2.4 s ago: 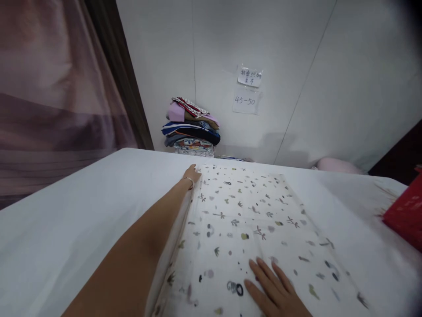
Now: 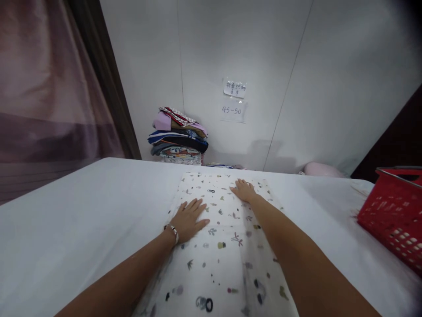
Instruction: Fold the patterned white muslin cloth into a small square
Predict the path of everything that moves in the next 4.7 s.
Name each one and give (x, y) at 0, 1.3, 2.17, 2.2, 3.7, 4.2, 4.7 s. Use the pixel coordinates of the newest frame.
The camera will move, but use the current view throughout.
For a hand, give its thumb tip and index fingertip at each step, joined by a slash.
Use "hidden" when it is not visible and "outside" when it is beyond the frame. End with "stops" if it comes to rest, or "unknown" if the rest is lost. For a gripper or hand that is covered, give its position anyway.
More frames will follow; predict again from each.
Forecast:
patterned white muslin cloth: (226, 238) (226, 238) (235, 251) (234, 250) (226, 249) (227, 250) (227, 253)
right hand: (232, 187)/(236, 180) outside/(294, 313) (164, 261)/(156, 265) (164, 258)/(155, 262) (158, 253)/(150, 257) (159, 255)/(153, 259) (162, 253)/(158, 258)

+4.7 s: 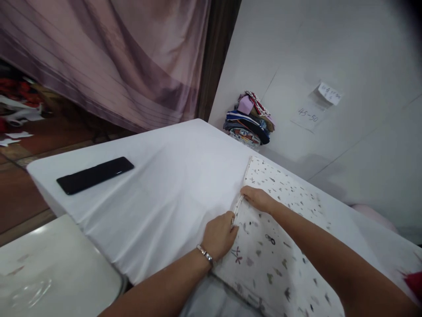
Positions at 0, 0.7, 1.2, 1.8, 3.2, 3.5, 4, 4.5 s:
left hand: (235, 228)/(234, 220) (238, 231)/(238, 223) (241, 233)/(239, 232) (237, 234)/(237, 234) (237, 233)/(234, 232) (238, 233)/(236, 230) (234, 235)/(232, 238) (231, 235)/(229, 228)

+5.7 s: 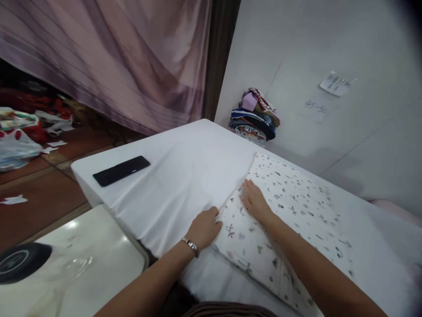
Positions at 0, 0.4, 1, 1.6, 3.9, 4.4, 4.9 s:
patterned white muslin cloth: (284, 214) (285, 206) (280, 206) (280, 204) stops
left hand: (219, 222)/(219, 219) (220, 221)/(216, 221) (249, 174)/(246, 174) (253, 172)/(249, 169) (249, 171)/(245, 170) (251, 169)/(248, 168) (250, 167)/(249, 166)
right hand: (241, 198)/(241, 186) (247, 196)/(250, 185) (307, 212)/(311, 207) (309, 216)/(311, 211) (308, 213)/(311, 209) (308, 214)/(311, 209) (333, 216)/(335, 213)

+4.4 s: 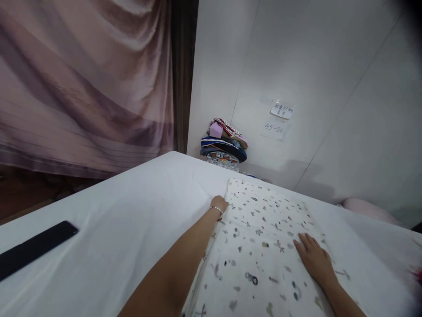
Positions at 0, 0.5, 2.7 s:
patterned white muslin cloth: (265, 244) (263, 240) (282, 251)
left hand: (227, 202)/(224, 202) (226, 200)/(225, 199) (207, 267)/(197, 255)
right hand: (298, 245)/(300, 235) (323, 241)/(323, 235) outside

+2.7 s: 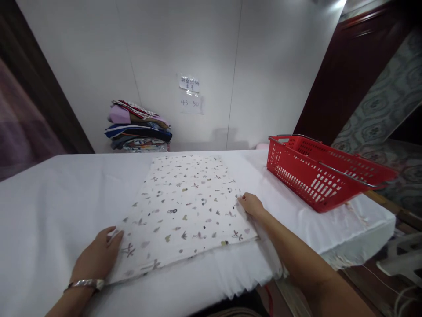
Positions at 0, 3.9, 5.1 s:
left hand: (122, 229)/(115, 230) (118, 253)/(108, 247) (177, 268)/(180, 261)
right hand: (240, 199)/(242, 201) (254, 232)/(255, 218) (237, 249)/(231, 245)

